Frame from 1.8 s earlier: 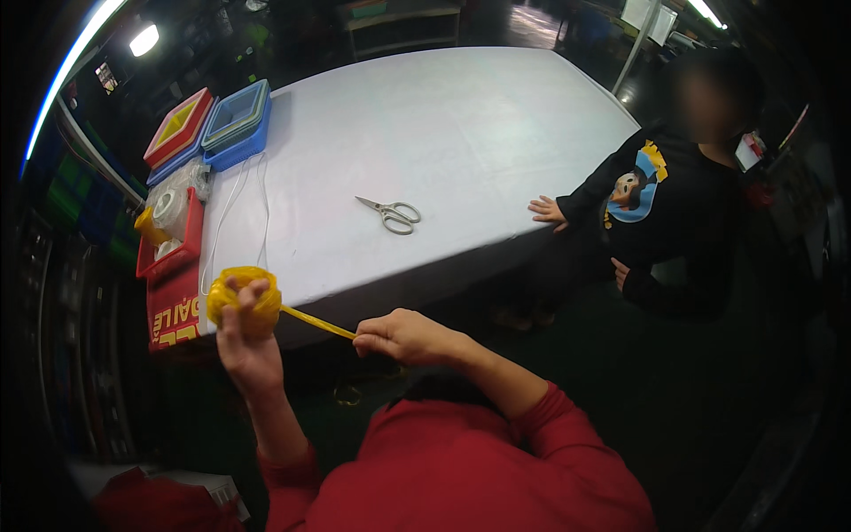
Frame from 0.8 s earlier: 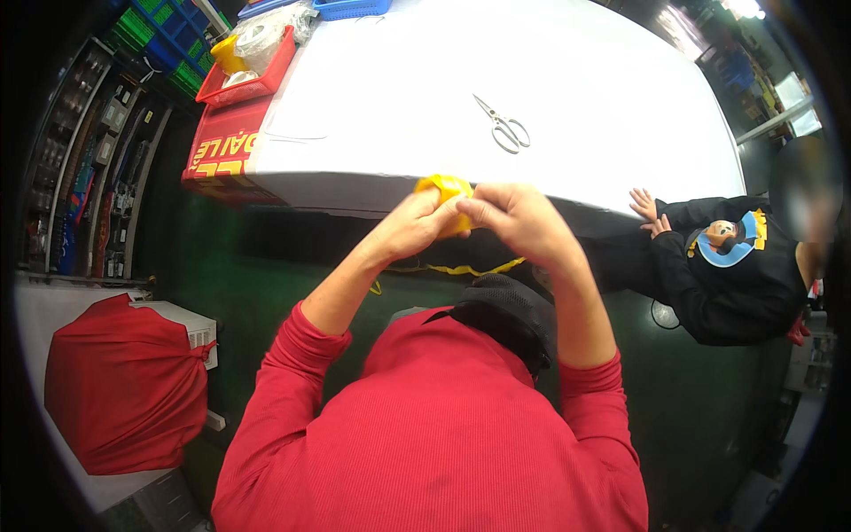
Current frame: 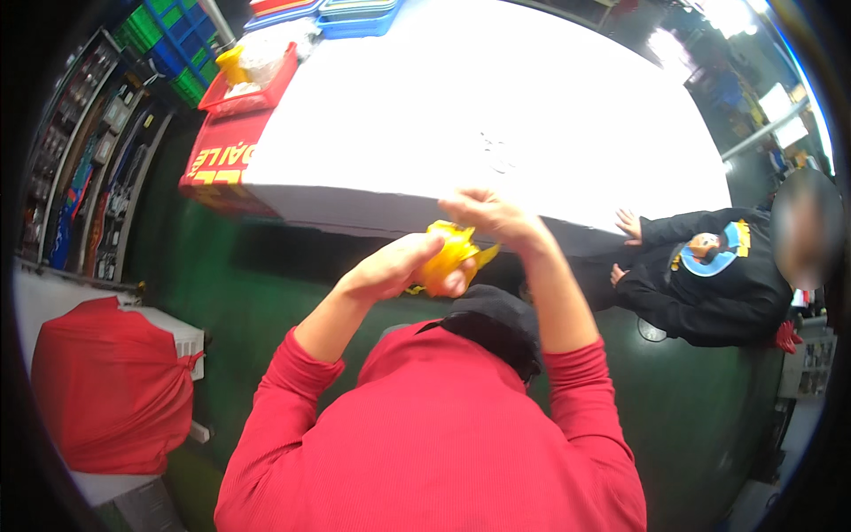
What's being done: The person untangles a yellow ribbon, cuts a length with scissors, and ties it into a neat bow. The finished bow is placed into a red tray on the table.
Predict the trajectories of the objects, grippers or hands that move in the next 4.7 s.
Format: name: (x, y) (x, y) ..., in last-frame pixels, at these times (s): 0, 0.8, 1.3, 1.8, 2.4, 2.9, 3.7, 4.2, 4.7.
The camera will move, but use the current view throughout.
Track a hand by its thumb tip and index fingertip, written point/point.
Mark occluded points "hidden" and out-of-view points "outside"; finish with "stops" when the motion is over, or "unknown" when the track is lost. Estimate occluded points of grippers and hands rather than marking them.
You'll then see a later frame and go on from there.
yellow ribbon coil: (448, 258) (444, 282) (404, 203) (378, 188) (449, 284) (413, 176) (485, 159) (522, 228) (462, 150)
left hand: (433, 238)/(457, 262) (431, 251)/(443, 278) (419, 220)/(420, 218) (337, 175)/(378, 166) (423, 250)/(452, 286) (416, 186)/(424, 175) (479, 147)/(488, 143) (512, 203)/(520, 233) (464, 138)/(472, 133)
right hand: (438, 198)/(440, 217) (447, 238)/(458, 245) (417, 245)/(424, 255) (437, 225)/(430, 252) (459, 239)/(466, 256) (439, 243)/(445, 258) (516, 205)/(507, 221) (530, 195)/(532, 207) (496, 199)/(495, 211)

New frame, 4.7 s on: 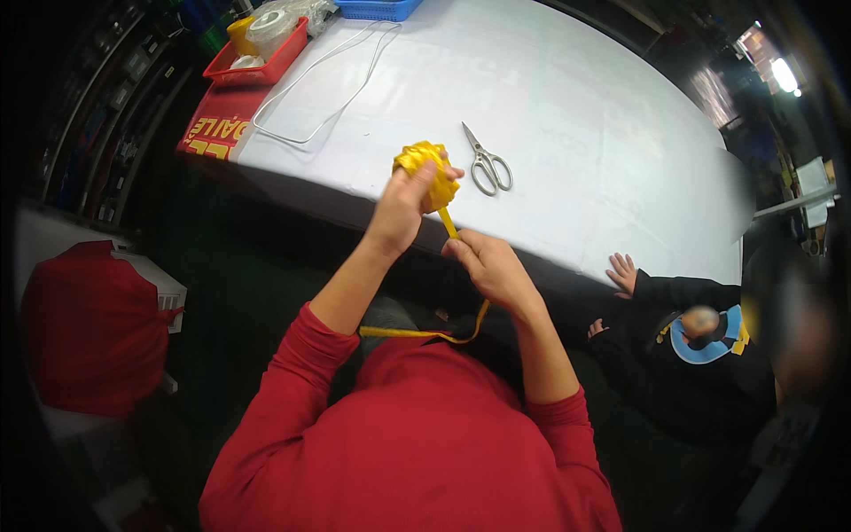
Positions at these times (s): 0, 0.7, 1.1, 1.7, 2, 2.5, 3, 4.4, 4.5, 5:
yellow ribbon coil: (427, 176) (346, 156) (263, 153) (425, 291) (409, 301) (405, 305) (449, 303) (474, 218) (475, 219) (478, 227)
left hand: (428, 163)/(445, 156) (319, 125)/(338, 131) (245, 128)/(266, 133) (438, 292)/(423, 307) (415, 299)/(405, 312) (403, 299)/(397, 313) (455, 306)/(435, 317) (491, 226)/(497, 202) (492, 229)/(497, 205) (494, 245)/(508, 225)
right hand: (455, 240)/(454, 252) (504, 228)/(508, 253) (540, 317)/(541, 307) (577, 198)/(554, 203) (595, 203)/(572, 204) (623, 205)/(602, 200) (470, 281)/(473, 246) (479, 242)/(500, 228) (484, 241)/(499, 232) (486, 241)/(499, 229)

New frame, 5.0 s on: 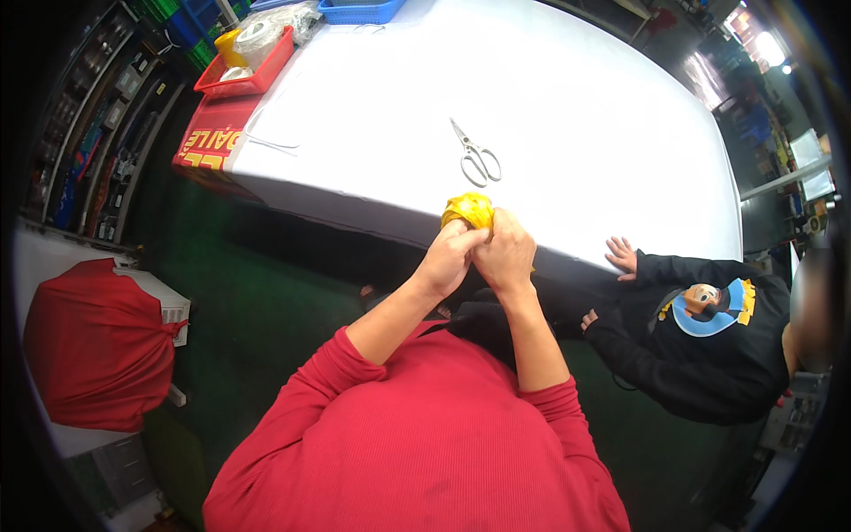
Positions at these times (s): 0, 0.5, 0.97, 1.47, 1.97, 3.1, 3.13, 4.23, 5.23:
yellow ribbon coil: (468, 214) (475, 217) (493, 229) (511, 216) (506, 208) (518, 201) (517, 201) (496, 178) (430, 164)
left hand: (484, 229)/(497, 210) (481, 225)/(493, 230) (494, 235)/(508, 225) (511, 225)/(524, 220) (507, 215)/(523, 216) (502, 200)/(525, 200) (503, 200)/(526, 198) (501, 189)/(513, 187) (423, 167)/(431, 173)
right hand: (476, 227)/(489, 215) (478, 225)/(496, 231) (494, 237)/(512, 236) (510, 227)/(527, 226) (503, 219)/(522, 218) (517, 212)/(536, 212) (517, 212)/(536, 212) (498, 187)/(506, 183) (426, 176)/(444, 171)

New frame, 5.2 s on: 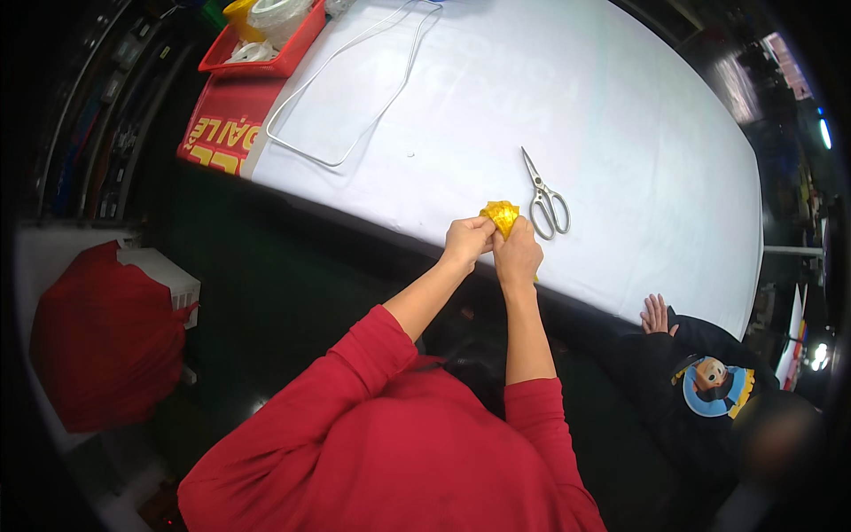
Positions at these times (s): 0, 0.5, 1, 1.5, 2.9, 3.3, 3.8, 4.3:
yellow ribbon coil: (500, 217) (556, 224) (519, 238) (533, 238) (515, 189) (489, 226) (476, 242) (469, 218)
left hand: (492, 221)/(499, 227) (424, 168)/(417, 146) (515, 243)/(570, 197) (529, 250)/(571, 205) (493, 237)/(525, 173) (488, 267)/(484, 237) (474, 266)/(461, 257) (463, 224)/(462, 229)
right hand: (494, 230)/(514, 228) (562, 228)/(565, 229) (528, 241)/(540, 237) (544, 241)/(554, 228) (519, 216)/(525, 217) (501, 240)/(505, 240) (497, 266)/(487, 206) (578, 229)/(578, 229)

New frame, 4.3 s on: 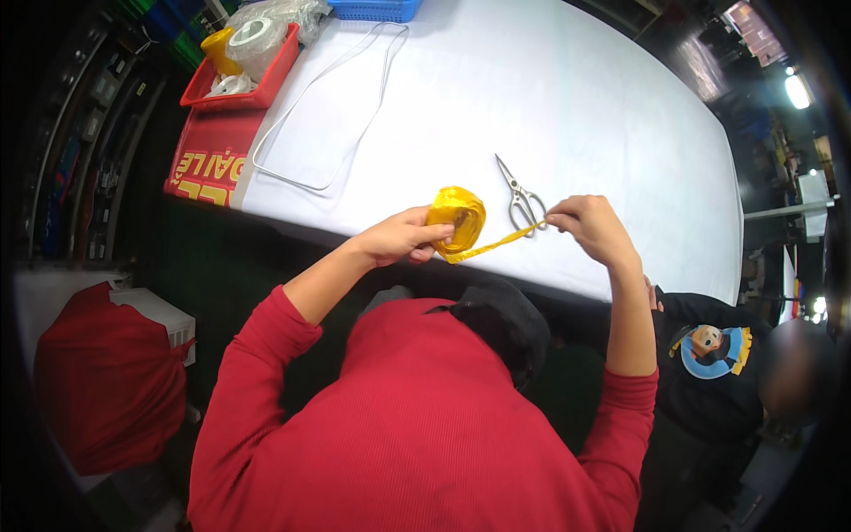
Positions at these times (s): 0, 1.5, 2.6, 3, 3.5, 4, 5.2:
yellow ribbon coil: (456, 221) (476, 170) (503, 166) (512, 160) (521, 164) (515, 165) (479, 194)
left hand: (451, 225)/(451, 231) (478, 178)/(482, 177) (508, 180)/(496, 163) unknown
right hand: (556, 219)/(557, 219) (537, 215)/(542, 215) (531, 185)/(535, 187) (529, 185)/(529, 177) (531, 182)/(528, 173) (532, 210)/(533, 201) (524, 183)/(522, 178)

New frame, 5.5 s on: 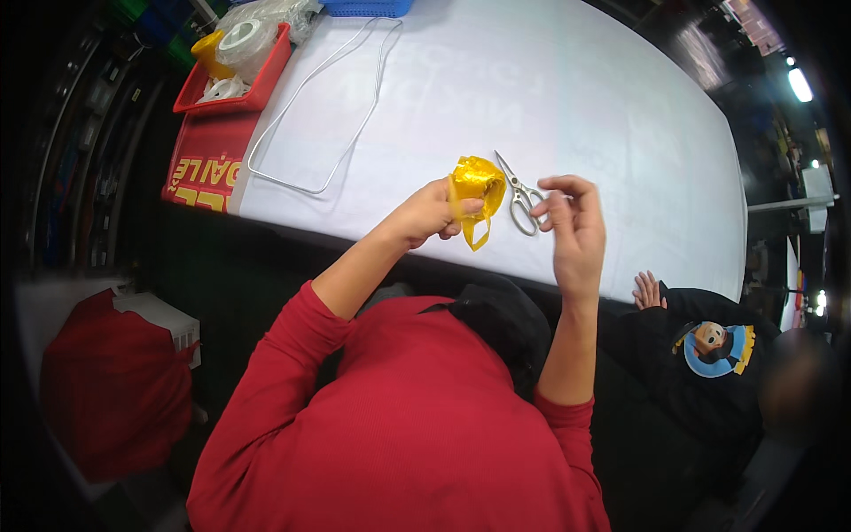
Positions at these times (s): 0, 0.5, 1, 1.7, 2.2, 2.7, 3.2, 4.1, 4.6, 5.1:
left hand: (485, 204)/(483, 204) (484, 203)/(473, 193) (478, 216)/(473, 206) (488, 213)/(490, 205) (476, 207)/(483, 196) (478, 226)/(491, 207) (469, 183)/(475, 195) (462, 196)/(473, 199) (456, 189)/(469, 183) (484, 207)/(487, 188)
right hand: (534, 201)/(537, 195) (501, 210)/(487, 196) (480, 214)/(480, 197) (505, 216)/(510, 211) (544, 221)/(545, 217) (573, 240)/(563, 217) (570, 233)/(557, 233) (615, 202)/(598, 197) (524, 223)/(524, 228) (501, 206)/(498, 205)

